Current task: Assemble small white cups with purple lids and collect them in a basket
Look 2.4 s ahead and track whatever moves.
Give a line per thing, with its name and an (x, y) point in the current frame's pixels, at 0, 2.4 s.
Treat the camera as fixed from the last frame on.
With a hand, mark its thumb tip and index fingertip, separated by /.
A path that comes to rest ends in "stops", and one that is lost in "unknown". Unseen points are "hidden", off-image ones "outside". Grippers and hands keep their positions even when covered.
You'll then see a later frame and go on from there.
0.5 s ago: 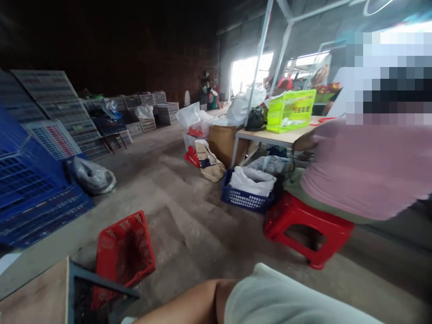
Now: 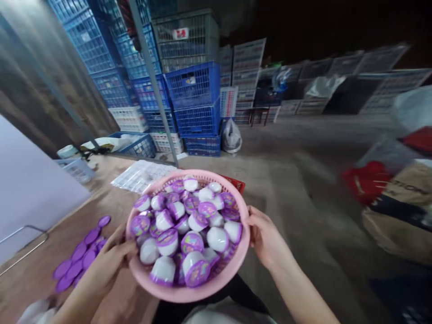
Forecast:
pink plastic basket: (188, 234) (112, 204)
batch of purple-lidded white cups: (187, 229) (110, 203)
left hand: (143, 246)/(145, 223) (65, 225)/(71, 213)
right hand: (244, 220)/(244, 218) (142, 192)/(147, 193)

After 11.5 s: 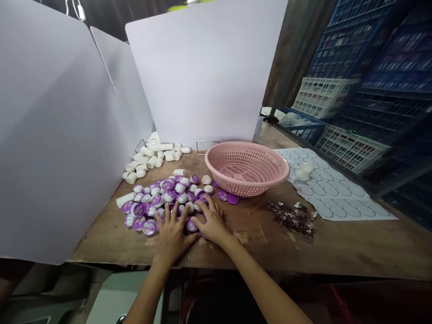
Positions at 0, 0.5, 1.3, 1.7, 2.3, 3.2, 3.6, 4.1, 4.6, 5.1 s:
handful of purple-lidded white cups: hidden (201, 215) (240, 165) (250, 154) (250, 154) hidden hidden hidden hidden hidden
handful of purple-lidded white cups: hidden hidden (195, 206) (190, 208) (231, 160) (233, 156) (233, 156) (233, 156) hidden hidden
handful of purple-lidded white cups: hidden hidden hidden hidden hidden (205, 199) (205, 195) (201, 182) (250, 173) hidden
handful of purple-lidded white cups: hidden hidden hidden hidden hidden (182, 179) (189, 183) (182, 164) (236, 162) hidden
left hand: (197, 231)/(189, 205) (198, 224)/(198, 202) (197, 212)/(203, 202) (193, 213)/(199, 203) (236, 161)/(239, 152) (199, 191)/(200, 183) (196, 194)/(201, 185) (189, 162)/(188, 161) (246, 162)/(244, 160) (152, 243)/(132, 212)
right hand: (194, 219)/(194, 204) (198, 217)/(194, 208) (238, 168)/(238, 164) (200, 201)/(199, 189) (194, 201)/(197, 191) (202, 205)/(200, 194) (205, 200)/(202, 190) (197, 186)/(199, 174) (244, 176)/(239, 173) (180, 227)/(173, 203)

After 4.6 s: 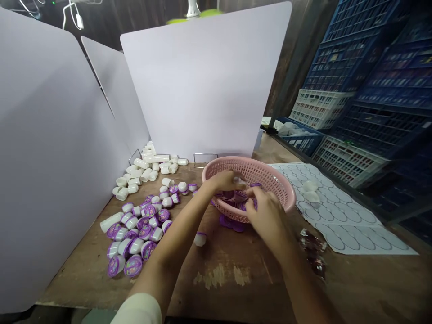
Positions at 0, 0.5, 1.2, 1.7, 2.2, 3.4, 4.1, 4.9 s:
handful of purple-lidded white cups: hidden (140, 256) (162, 238) (167, 215) (246, 188) hidden hidden hidden
handful of purple-lidded white cups: hidden hidden hidden hidden hidden (182, 203) (206, 175) hidden
handful of purple-lidded white cups: hidden hidden hidden hidden hidden (194, 212) (226, 196) hidden
left hand: (248, 185)/(245, 182) (138, 281)/(117, 241) (166, 246)/(166, 232) (169, 221)/(169, 212) (249, 196)/(244, 177) (186, 213)/(190, 200) (208, 184)/(210, 169) (161, 250)/(157, 208)
right hand: (246, 203)/(240, 199) (172, 260)/(165, 229) (175, 238)/(164, 223) (173, 218)/(166, 210) unknown

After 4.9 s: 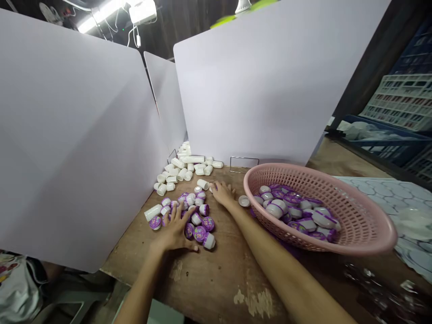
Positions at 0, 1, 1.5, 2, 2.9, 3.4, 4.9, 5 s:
handful of purple-lidded white cups: (199, 228) (208, 222) (214, 187) (302, 203) hidden hidden hidden hidden
handful of purple-lidded white cups: hidden hidden hidden hidden (185, 215) (194, 221) (233, 196) (273, 195)
handful of purple-lidded white cups: hidden hidden hidden hidden (194, 206) (202, 211) (278, 180) (295, 188)
left hand: (197, 250)/(194, 207) (207, 228)/(210, 215) (215, 196)/(212, 181) (300, 211)/(303, 192) (194, 226)/(189, 204) (202, 231)/(195, 209) (244, 202)/(235, 187) (284, 203)/(274, 183)
right hand: (211, 184)/(212, 185) (216, 229)/(212, 215) (223, 191)/(216, 176) unknown

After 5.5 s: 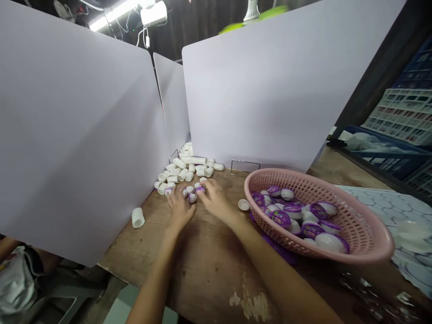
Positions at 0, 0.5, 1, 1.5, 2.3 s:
handful of purple-lidded white cups: (190, 193) (185, 196) (185, 195) (187, 197) (204, 191)
left hand: (196, 205)/(187, 188) (186, 206)/(185, 191) (185, 203)/(186, 195) (186, 202)/(185, 197) (201, 188)/(197, 186)
right hand: (203, 191)/(201, 185) (189, 204)/(190, 196) (190, 202)/(186, 189) (190, 202)/(192, 190) (213, 198)/(215, 178)

